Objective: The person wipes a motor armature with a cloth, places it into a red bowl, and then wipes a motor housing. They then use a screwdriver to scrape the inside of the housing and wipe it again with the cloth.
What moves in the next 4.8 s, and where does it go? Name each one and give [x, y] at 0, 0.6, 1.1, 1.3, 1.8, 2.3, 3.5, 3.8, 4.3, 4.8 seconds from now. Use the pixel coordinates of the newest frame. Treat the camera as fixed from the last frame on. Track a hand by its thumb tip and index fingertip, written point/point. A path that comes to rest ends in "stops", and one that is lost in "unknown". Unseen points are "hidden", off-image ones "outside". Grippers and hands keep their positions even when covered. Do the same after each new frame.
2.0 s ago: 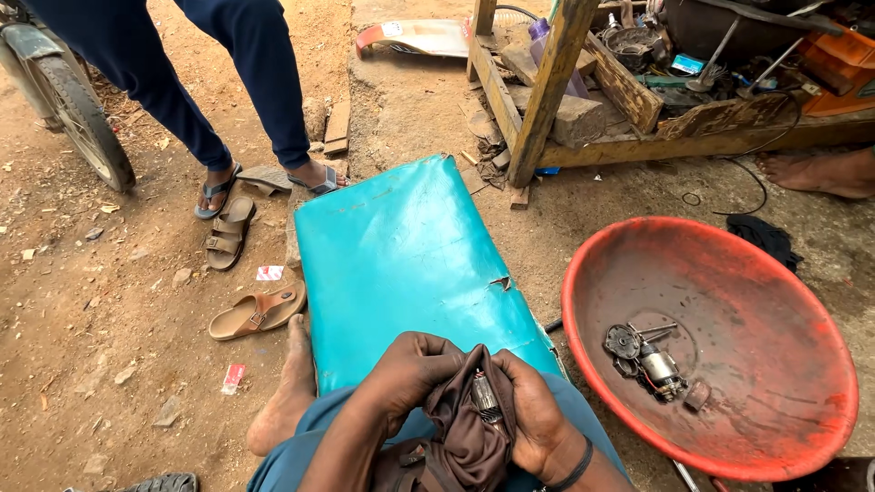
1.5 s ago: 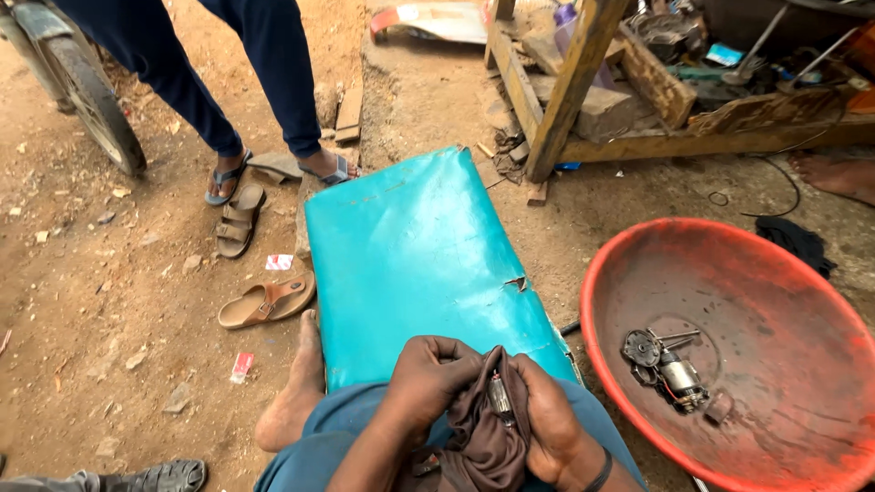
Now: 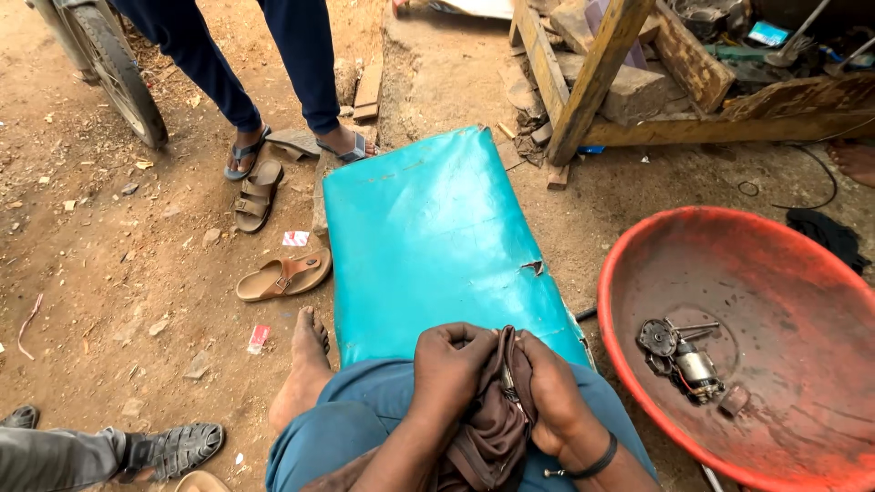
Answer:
motor armature: [507, 381] [500, 403] [497, 390] [504, 387] [516, 368] [527, 373] [520, 389] [499, 402] [507, 389] [500, 391]
brown cloth: [485, 435] [480, 442] [480, 430] [481, 428] [491, 419] [496, 426] [491, 447] [477, 454] stops
left hand: [491, 335]/[492, 349] [494, 345]/[487, 360] [483, 329]/[485, 345] [489, 336]/[491, 352] [491, 325]/[501, 334] [499, 334]/[509, 342] [499, 359]/[491, 369] [492, 334]/[495, 346] [481, 357]/[481, 362] [479, 362]/[476, 370]
right hand: [521, 338]/[495, 344] [507, 356]/[496, 359] [511, 336]/[503, 347] [517, 330]/[508, 345] [521, 322]/[487, 328] [526, 323]/[499, 333] [512, 347]/[487, 358] [497, 352]/[464, 364] [504, 339]/[473, 360] [500, 341]/[464, 363]

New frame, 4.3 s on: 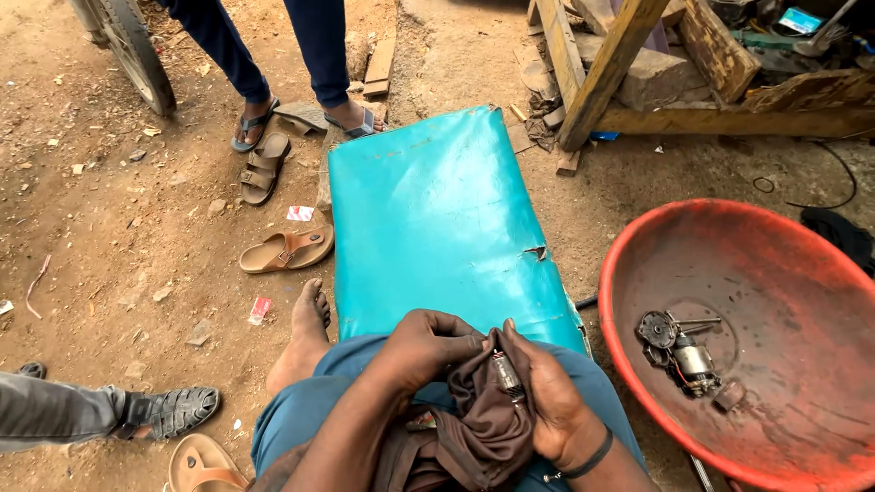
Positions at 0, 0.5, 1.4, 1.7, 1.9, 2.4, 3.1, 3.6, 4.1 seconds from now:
motor armature: [507, 373] [500, 375] [507, 377] [492, 385] [488, 391] [483, 394] [498, 403] [501, 394] [498, 384]
brown cloth: [473, 429] [470, 431] [473, 434] [464, 432] [466, 428] [458, 433] [468, 447] [470, 441] [471, 435]
left hand: [483, 340]/[482, 345] [481, 344]/[477, 353] [484, 334]/[486, 344] [478, 346]/[476, 352] [480, 346]/[478, 353] [473, 316]/[477, 325] [492, 329]/[487, 330] [477, 321]/[479, 334] [487, 350]/[483, 353]
right hand: [507, 323]/[475, 342] [503, 325]/[465, 345] [515, 321]/[475, 339] [506, 326]/[463, 346] [513, 326]/[472, 335] [507, 329]/[459, 340] [538, 327]/[466, 343] [558, 321]/[481, 341] [553, 317]/[487, 337]

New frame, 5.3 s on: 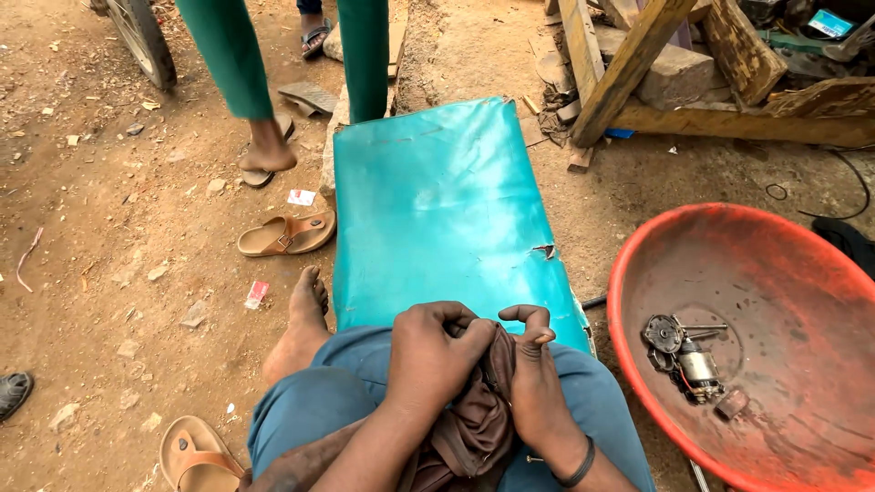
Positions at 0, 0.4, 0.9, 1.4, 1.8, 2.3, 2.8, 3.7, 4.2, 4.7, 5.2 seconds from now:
motor armature: hidden [509, 374] [515, 392] [526, 402] [522, 389] [535, 387] [555, 384] [562, 380] [551, 396] [534, 390] [530, 374]
brown cloth: [470, 426] [473, 423] [475, 436] [482, 438] [477, 431] [493, 430] [506, 429] [511, 420] [504, 426] [491, 433] [490, 436]
left hand: [480, 321]/[472, 324] [488, 306]/[489, 326] [499, 320]/[492, 327] [507, 329]/[493, 334] [481, 320]/[493, 313] [501, 352]/[511, 331] [512, 351]/[516, 348] [513, 347]/[546, 359] [514, 356]/[522, 343] [508, 353]/[515, 346] [510, 334]/[506, 341]
right hand: [545, 330]/[503, 316] [571, 310]/[491, 324] [567, 309]/[462, 330] [584, 314]/[468, 334] [586, 314]/[490, 309] [588, 306]/[481, 322] [599, 305]/[490, 326] [604, 301]/[472, 324] [600, 307]/[481, 326] [581, 308]/[477, 321] [582, 309]/[490, 313]

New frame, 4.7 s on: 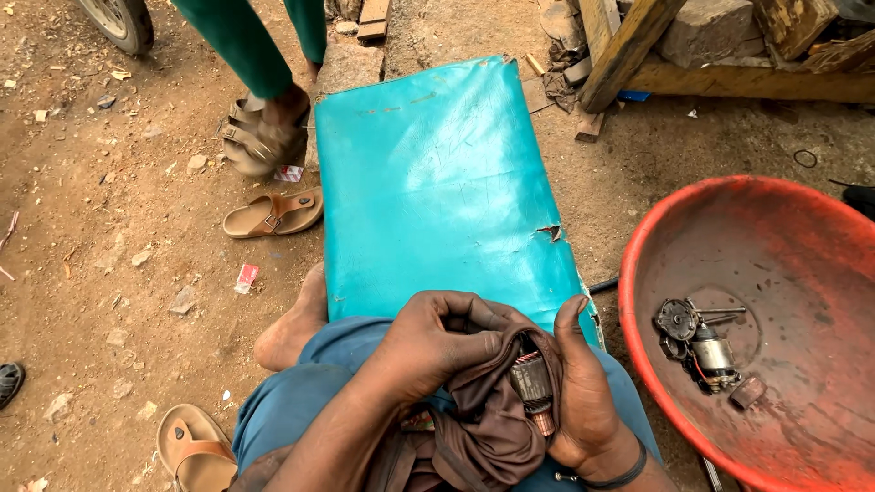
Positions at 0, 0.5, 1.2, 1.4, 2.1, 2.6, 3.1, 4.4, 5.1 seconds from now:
motor armature: [532, 381] [528, 364] [525, 361] [518, 359] [546, 351] [545, 357] [544, 369] [508, 359] [498, 364]
brown cloth: [485, 426] [486, 429] [480, 431] [474, 425] [498, 408] [498, 421] [498, 427] [468, 424] [462, 428]
left hand: [503, 343]/[511, 335] [506, 322]/[503, 329] [496, 315]/[493, 320] [498, 323]/[498, 325] [493, 298]/[499, 305] [514, 310]/[512, 304] [513, 310]/[511, 314] [497, 323]/[493, 327] [489, 310]/[487, 317]
right hand: [581, 294]/[471, 309] [583, 295]/[486, 299] [577, 293]/[488, 304] [575, 292]/[486, 303] [584, 277]/[484, 303] [578, 278]/[485, 293] [581, 285]/[478, 301] [563, 287]/[487, 292] [548, 298]/[494, 289]

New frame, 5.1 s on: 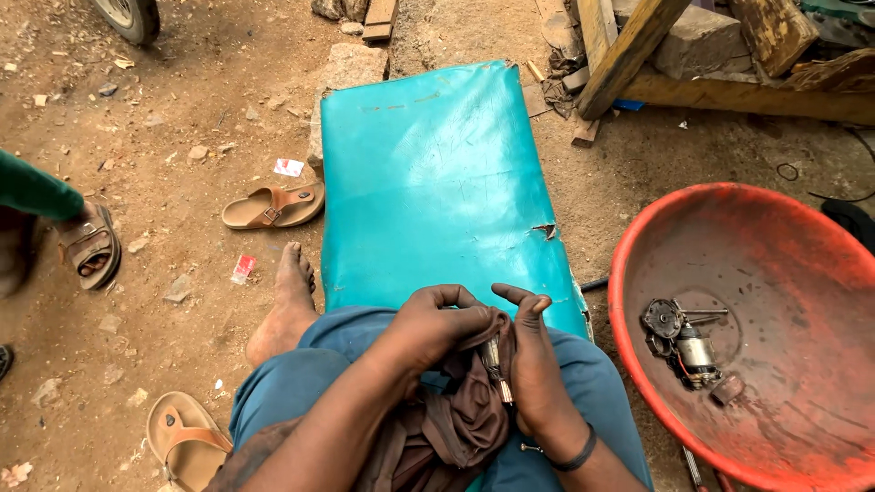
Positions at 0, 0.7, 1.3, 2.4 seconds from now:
motor armature: [494, 361] [490, 359] [508, 381] [578, 351]
brown cloth: [457, 422] [457, 422] [467, 424] [512, 403]
left hand: [488, 307]/[485, 314] [487, 293]/[486, 309] [490, 308]/[486, 319] [507, 313]/[512, 319]
right hand: [545, 297]/[492, 288] [542, 292]/[476, 294] [569, 304]/[463, 302] [622, 285]/[493, 291]

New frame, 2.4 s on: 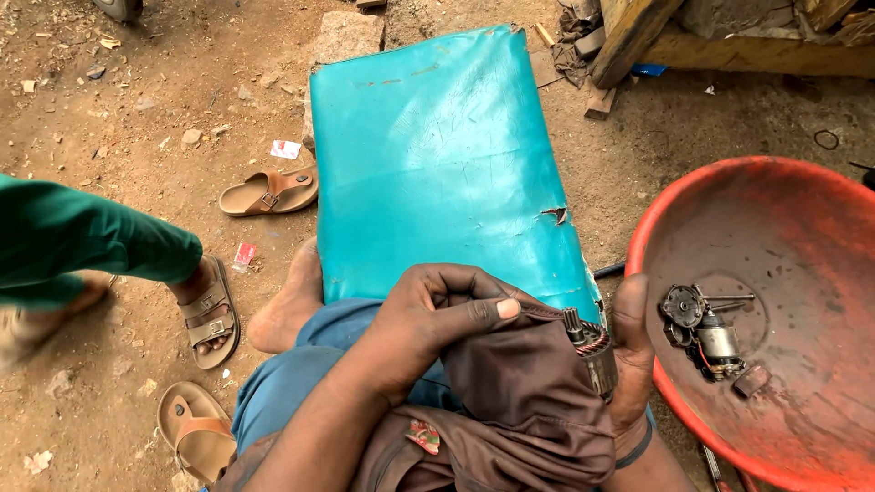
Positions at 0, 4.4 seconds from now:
motor armature: [592, 351] [737, 286]
brown cloth: [520, 407] [530, 285]
left hand: [514, 311]/[520, 315] [497, 232]/[539, 262]
right hand: [643, 279]/[499, 285] [695, 316]/[737, 301]

